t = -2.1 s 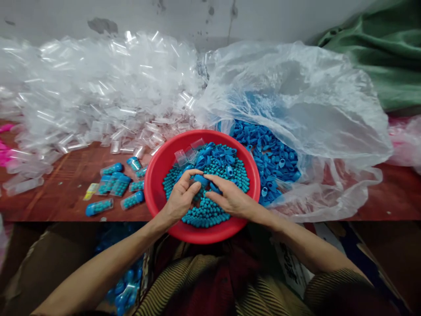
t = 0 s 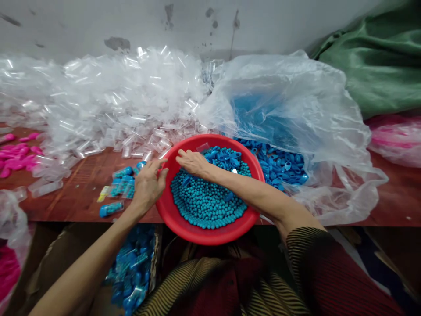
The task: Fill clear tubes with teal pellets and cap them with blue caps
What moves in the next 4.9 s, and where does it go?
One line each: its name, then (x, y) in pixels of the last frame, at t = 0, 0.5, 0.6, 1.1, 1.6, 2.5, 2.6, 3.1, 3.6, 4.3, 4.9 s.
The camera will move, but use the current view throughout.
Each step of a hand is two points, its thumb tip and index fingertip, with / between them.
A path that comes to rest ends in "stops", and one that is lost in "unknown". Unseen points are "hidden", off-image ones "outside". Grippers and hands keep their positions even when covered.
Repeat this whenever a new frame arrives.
clear tube with teal pellets and blue cap: (161, 178) (140, 173) stops
clear plastic tube: (191, 164) (192, 166) (194, 167) (201, 170) (213, 176) (215, 189) (217, 186) (209, 184) (200, 188) (198, 190) (207, 186)
left hand: (166, 168)/(167, 160) (186, 164)/(183, 161) (186, 162)/(181, 161) (201, 155)/(197, 149) (193, 148)/(192, 144) (227, 187)/(220, 185) (230, 183)/(222, 181) (215, 177)/(212, 180) (209, 185)/(206, 182) (208, 184)/(203, 184) (213, 185)/(208, 173)
right hand: (183, 161)/(178, 162) (199, 163)/(198, 163) (201, 166)/(202, 168) (200, 169)/(205, 175) (211, 176)/(211, 179) (227, 167)/(221, 164) (230, 165)/(224, 163) (228, 198)/(224, 196) (214, 197)/(217, 196) (216, 188)/(211, 185) (215, 181)/(216, 188)

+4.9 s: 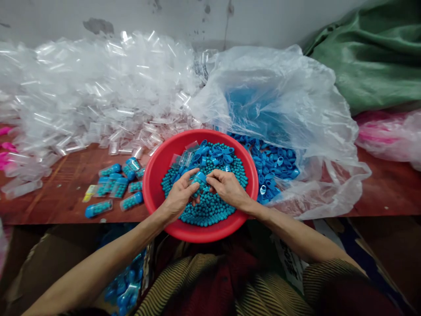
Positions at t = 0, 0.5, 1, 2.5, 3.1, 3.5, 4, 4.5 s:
clear plastic tube: (199, 183) (198, 188) (199, 183) (189, 193) (139, 189) (102, 187) stops
blue cap: (205, 180) (201, 182) (200, 177) (187, 185) hidden hidden hidden hidden
left hand: (204, 183)/(200, 170) (205, 182)/(201, 176) (206, 183)/(201, 170) (194, 186)/(192, 183) (136, 176)/(135, 171) (196, 175)/(195, 170) (209, 183)/(204, 183) (215, 178)/(210, 176)
right hand: (207, 178)/(208, 185) (208, 187)/(206, 188) (200, 184)/(195, 173) (188, 219)/(187, 181) (206, 187)/(205, 182) (218, 173)/(216, 169) (230, 166)/(229, 165) (226, 169)/(219, 168)

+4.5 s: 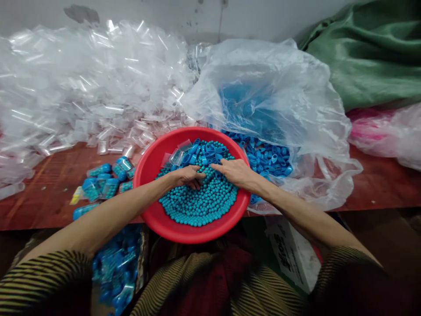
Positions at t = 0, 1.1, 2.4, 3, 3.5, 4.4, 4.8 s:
clear plastic tube: (198, 180) (202, 177) (195, 185) (193, 181) (193, 184) (110, 178) (108, 178)
blue cap: hidden (204, 163) (197, 176) (193, 172) (192, 177) hidden hidden
left hand: (209, 177)/(204, 175) (205, 176)/(203, 174) (201, 180)/(198, 170) (200, 182)/(197, 167) (202, 181)/(199, 174) (109, 169)/(102, 159) (139, 168)/(140, 157)
right hand: (221, 168)/(214, 167) (211, 169)/(207, 169) (206, 172)/(206, 162) (195, 178)/(191, 166) (186, 201)/(188, 166) (188, 169)/(183, 170) (181, 159)/(179, 160)

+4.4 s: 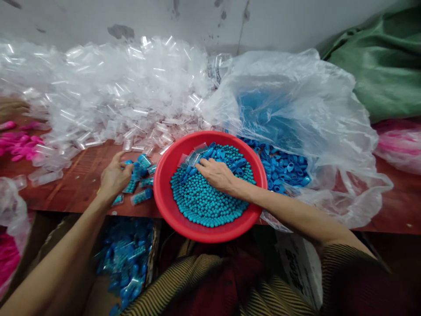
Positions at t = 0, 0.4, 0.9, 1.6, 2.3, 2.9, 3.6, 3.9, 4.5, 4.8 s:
clear plastic tube: (193, 160) (190, 159) (205, 177) (218, 187) (215, 201) (200, 208) (204, 188) stops
left hand: (134, 164)/(128, 155) (161, 165)/(161, 155) (203, 185)/(209, 176) (231, 190)/(226, 186) (223, 197)/(217, 199) (210, 205)/(205, 206) (209, 189)/(202, 185) (210, 190)/(210, 176) (211, 184)/(209, 170) (212, 184)/(209, 174)
right hand: (203, 170)/(198, 171) (197, 160)/(195, 161) (207, 180)/(206, 179) (229, 169)/(225, 167) (226, 195)/(224, 197) (200, 181)/(201, 184) (211, 181)/(213, 185) (212, 180)/(220, 186) (212, 180)/(211, 181) (213, 181)/(210, 187)

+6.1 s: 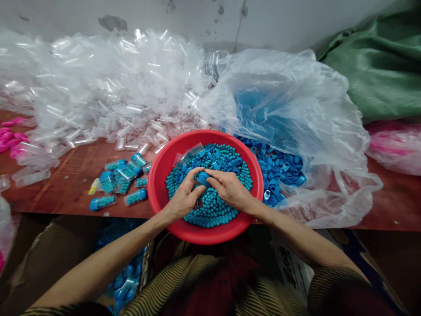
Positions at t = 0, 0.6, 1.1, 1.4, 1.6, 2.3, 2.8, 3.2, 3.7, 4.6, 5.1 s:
clear plastic tube: (201, 185) (200, 187) (202, 188) (203, 187) (203, 188) (187, 185) (165, 183) (126, 167) (125, 168) (123, 171) (123, 171)
blue cap: (203, 177) (201, 179) (203, 181) (204, 181) (205, 181) (189, 177) (167, 174) hidden hidden hidden hidden
clear plastic tube: hidden hidden hidden hidden hidden hidden hidden hidden (193, 176) (206, 197) (202, 187)
left hand: (208, 186)/(205, 170) (209, 184)/(206, 176) (209, 184)/(206, 178) (211, 186)/(206, 174) (213, 186)/(208, 176) (194, 178)/(191, 171) (173, 175)/(170, 168) (136, 168)/(135, 161) (146, 162)/(147, 156) (192, 201)/(203, 191) (206, 185)/(202, 184)
right hand: (207, 181)/(199, 175) (196, 202)/(200, 173) (199, 204)/(197, 177) (199, 206)/(200, 174) (199, 206)/(199, 175) (196, 191)/(195, 162) (190, 198)/(184, 170) (183, 157)/(184, 159) (198, 179)/(191, 172) (206, 194)/(208, 193) (210, 190)/(209, 189)

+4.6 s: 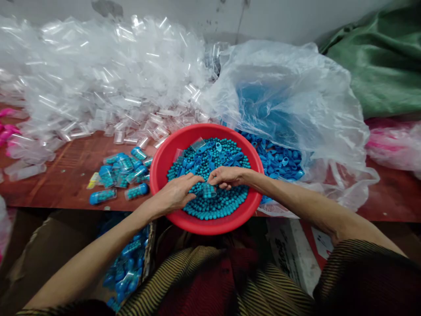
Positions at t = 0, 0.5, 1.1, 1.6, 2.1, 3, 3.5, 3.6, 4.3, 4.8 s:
clear plastic tube: (208, 190) (204, 180) (201, 188) (199, 189) (198, 180) (199, 180) (197, 180) (197, 180) (198, 181) (193, 180)
blue cap: hidden hidden hidden hidden (202, 172) (201, 172) (198, 172) (198, 172) (196, 174) (190, 173)
left hand: (194, 193)/(205, 185) (208, 178)/(204, 178) (210, 182)/(206, 185) (207, 180)/(204, 180) (205, 176)/(200, 174) (207, 177)/(203, 167) (205, 175)/(201, 168) (205, 176)/(202, 170) (210, 178)/(206, 173) (198, 174)/(197, 169)
right hand: (208, 187)/(210, 186) (212, 183)/(210, 183) (211, 187)/(212, 187) (208, 163)/(210, 166) (208, 173)/(200, 171) (207, 175)/(205, 179) (211, 174)/(206, 166) (212, 171)/(208, 158) (194, 198)/(194, 162) (190, 200)/(189, 160)

